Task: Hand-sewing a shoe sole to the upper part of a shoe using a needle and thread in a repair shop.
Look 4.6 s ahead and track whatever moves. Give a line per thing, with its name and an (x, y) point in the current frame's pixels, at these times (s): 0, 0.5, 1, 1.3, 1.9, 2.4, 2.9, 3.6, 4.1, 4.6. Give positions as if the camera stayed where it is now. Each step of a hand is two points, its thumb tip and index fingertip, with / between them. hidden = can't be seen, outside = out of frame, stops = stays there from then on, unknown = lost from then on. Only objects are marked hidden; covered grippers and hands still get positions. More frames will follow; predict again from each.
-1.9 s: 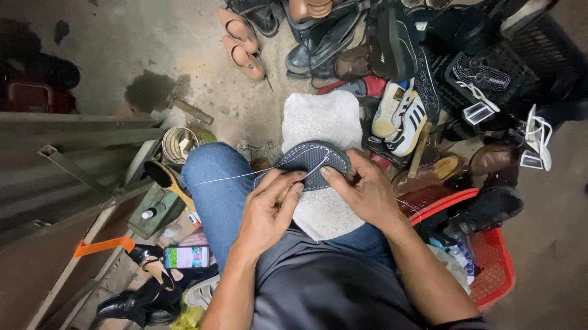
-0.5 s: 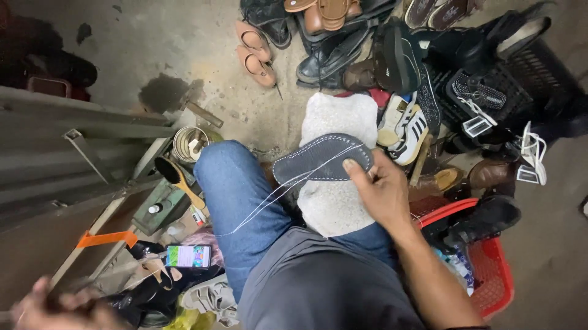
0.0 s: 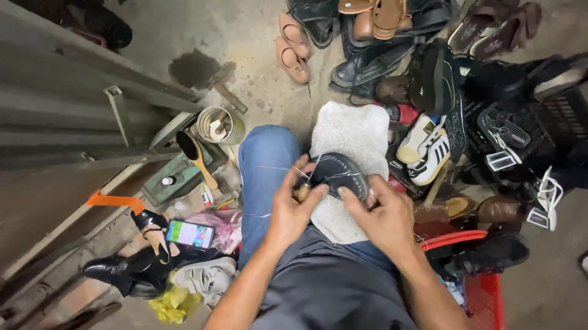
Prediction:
black shoe sole with white stitching: (334, 175) (346, 168) (349, 167) (347, 167) (355, 163) (304, 194) stops
wooden-handled stitching awl: (305, 186) (240, 201) (251, 216) (221, 209) (110, 227) (178, 217) (193, 217) (206, 211) (207, 215) (215, 201)
white sewing thread: (285, 171) (301, 199) (305, 198) (299, 202) (268, 183) (291, 200) (290, 192) (288, 183) (301, 199) (282, 192)
left hand: (323, 188)/(305, 160) (260, 201)/(261, 197) (271, 218)/(272, 216) (242, 206)/(244, 196) (132, 217)/(134, 232) (190, 212)/(188, 205) (210, 215)/(205, 205) (216, 219)/(215, 207) (219, 214)/(217, 205) (229, 199)/(225, 189)
right hand: (344, 194)/(364, 198) (370, 176)/(383, 191) (378, 173)/(374, 170) (377, 171)/(386, 186) (378, 173)/(390, 188) (437, 168)/(441, 183) (355, 198)/(353, 180) (409, 186)/(412, 177) (551, 163)/(550, 168) (448, 183)/(459, 167)

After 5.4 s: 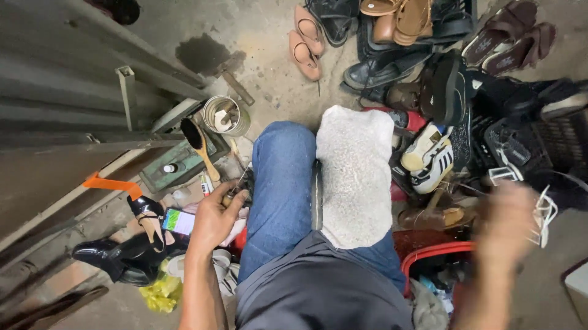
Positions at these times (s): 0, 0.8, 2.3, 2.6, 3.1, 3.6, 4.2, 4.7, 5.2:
black shoe sole with white stitching: (317, 194) (366, 182) (349, 187) (349, 190) (349, 194) (349, 193) (349, 193) (350, 193) (359, 187)
wooden-handled stitching awl: (231, 192) (363, 191) (357, 201) (361, 205) (360, 208) (359, 208) (356, 210) (353, 208) (344, 199)
left hand: (245, 193)/(242, 183) (348, 209)/(358, 189) (345, 216)/(356, 199) (349, 220)/(361, 204) (349, 224)/(360, 206) (347, 223)/(359, 206) (343, 225)/(357, 207) (340, 225)/(353, 205) (328, 217)/(342, 199)
right hand: (508, 198)/(491, 195) (411, 204)/(413, 224) (387, 210)/(388, 218) (384, 212)/(390, 221) (384, 215)/(389, 223) (382, 215)/(385, 220) (379, 215)/(379, 218) (377, 216)/(380, 220) (367, 208)/(369, 184)

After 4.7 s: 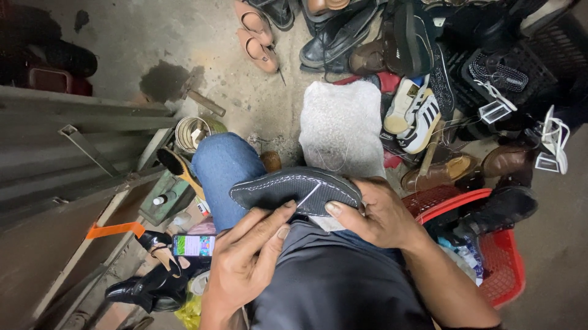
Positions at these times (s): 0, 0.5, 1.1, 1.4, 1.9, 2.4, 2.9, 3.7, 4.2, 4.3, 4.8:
black shoe sole with white stitching: (296, 192) (307, 182) (292, 184) (286, 182) (277, 186) stops
wooden-handled stitching awl: (293, 209) (287, 201) (266, 177) (261, 177) (276, 191) (277, 165) (260, 175) (223, 207) (155, 254) (139, 294) (198, 223)
white sewing thread: hidden hidden hidden hidden (298, 172) (271, 164) (275, 171) (248, 187) (249, 199) (270, 200) (245, 205)
left hand: (284, 229)/(291, 207) (274, 223)/(286, 201) (263, 189)/(281, 177) (260, 184)/(273, 174) (278, 198)/(284, 192) (278, 166)/(284, 155) (261, 179)/(263, 180) (246, 208)/(230, 188) (159, 254)/(159, 254) (136, 287)/(141, 291) (210, 223)/(204, 216)
right hand: (332, 206)/(339, 208) (321, 200)/(319, 175) (286, 195)/(294, 173) (287, 205)/(287, 174) (318, 179)/(293, 166) (313, 202)/(302, 199) (287, 178)/(275, 164) (309, 193)/(306, 187) (327, 196)/(322, 173) (343, 189)/(339, 168) (350, 162)/(355, 150)

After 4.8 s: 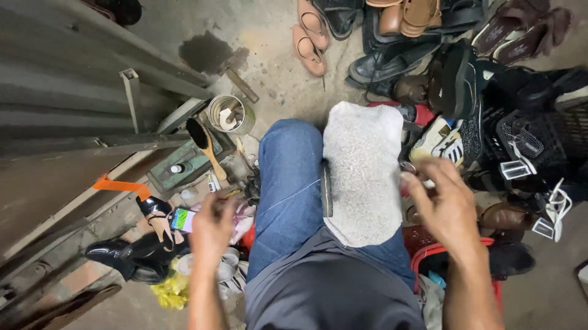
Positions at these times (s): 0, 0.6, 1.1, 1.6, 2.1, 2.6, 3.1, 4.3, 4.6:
black shoe sole with white stitching: (326, 189) (326, 189) (349, 179) (371, 173) (375, 170) (373, 170) (359, 171) (328, 181) (328, 181)
wooden-handled stitching awl: (223, 201) (183, 218) (296, 176) (383, 173) (383, 168) (384, 169) (357, 171) (323, 169) (322, 172)
white sewing thread: (292, 195) (279, 187) (329, 170) (349, 155) (349, 155) (349, 155) (349, 155) (348, 162) (348, 163)
left hand: (236, 204)/(229, 195) (194, 208)/(195, 206) (293, 196)/(293, 173) (365, 190)/(382, 172) (368, 185)/(384, 165) (368, 187)/(385, 167) (335, 191)/(357, 170) (323, 170)/(320, 178) (328, 175)/(318, 182)
right hand: (405, 181)/(407, 171) (353, 214)/(369, 226) (356, 197)/(366, 201) (408, 184)/(404, 192) (404, 182)/(404, 195) (404, 185)/(403, 194) (379, 189)/(381, 172) (371, 193)/(362, 192) (355, 169)/(347, 163)

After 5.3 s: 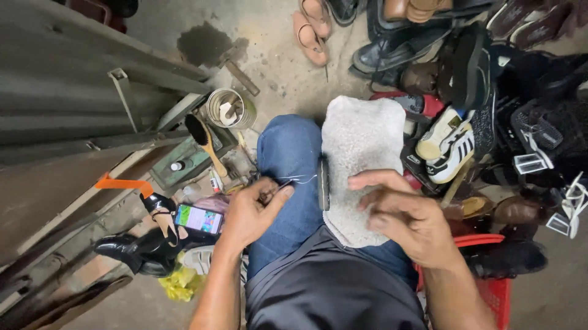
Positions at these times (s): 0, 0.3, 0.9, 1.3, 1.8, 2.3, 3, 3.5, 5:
black shoe sole with white stitching: (323, 182) (323, 182) (351, 175) (349, 174) (352, 173) (360, 168) (359, 173) (357, 174) (362, 172)
wooden-handled stitching awl: (274, 191) (270, 194) (328, 186) (321, 174) (313, 192) (119, 261) (349, 200) (355, 211) (376, 175)
white sewing thread: (300, 179) (295, 177) (286, 179) (338, 166) (343, 175) (277, 189) (294, 195) (297, 195) (308, 177)
left hand: (287, 190)/(276, 204) (286, 194)/(278, 208) (347, 180)/(347, 174) (334, 167)/(331, 172) (325, 199)/(325, 197) (93, 257)/(103, 269) (356, 193)/(363, 189) (362, 192)/(373, 184) (362, 193)/(381, 179)
right hand: (368, 220)/(365, 229) (314, 224)/(328, 170) (361, 192)/(373, 196) (367, 188)/(381, 197) (368, 188)/(383, 198) (386, 179)/(405, 198) (384, 191)/(396, 203) (513, 185)/(490, 188) (391, 189)/(400, 198)

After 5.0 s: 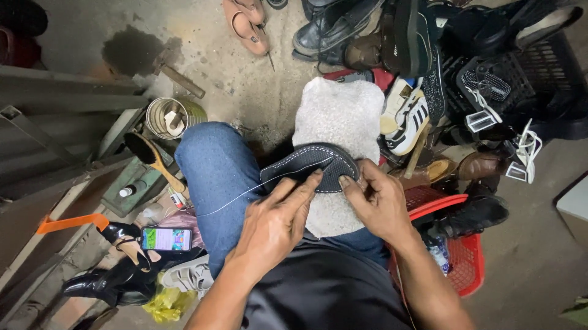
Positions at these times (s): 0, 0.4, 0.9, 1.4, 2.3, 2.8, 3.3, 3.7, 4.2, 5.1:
black shoe sole with white stitching: (311, 170) (311, 169) (291, 176) (276, 187) (276, 187) (276, 187) (276, 187) (283, 184) (297, 173) (299, 171)
wooden-handled stitching awl: (319, 174) (315, 175) (282, 174) (261, 185) (258, 191) (208, 211) (214, 214) (255, 198) (249, 194) (257, 232)
white sewing thread: (248, 191) (248, 191) hidden hidden (280, 182) (245, 193) (246, 202) (264, 190) (277, 178) (287, 189)
left hand: (308, 196)/(325, 178) (296, 197)/(320, 179) (263, 187)/(286, 183) (259, 188)/(263, 192) (263, 195)/(257, 200) (230, 211)/(209, 219) (230, 207)/(222, 224) (270, 194)/(267, 186) (272, 180)/(268, 184) (278, 229)/(275, 230)
right hand: (344, 180)/(355, 188) (337, 185)/(348, 188) (302, 196)/(303, 181) (298, 191)/(294, 187) (295, 187)/(284, 178) (299, 205)/(301, 196) (318, 251)/(320, 248) (281, 212)/(288, 174) (306, 188)/(307, 161) (314, 184)/(314, 161)

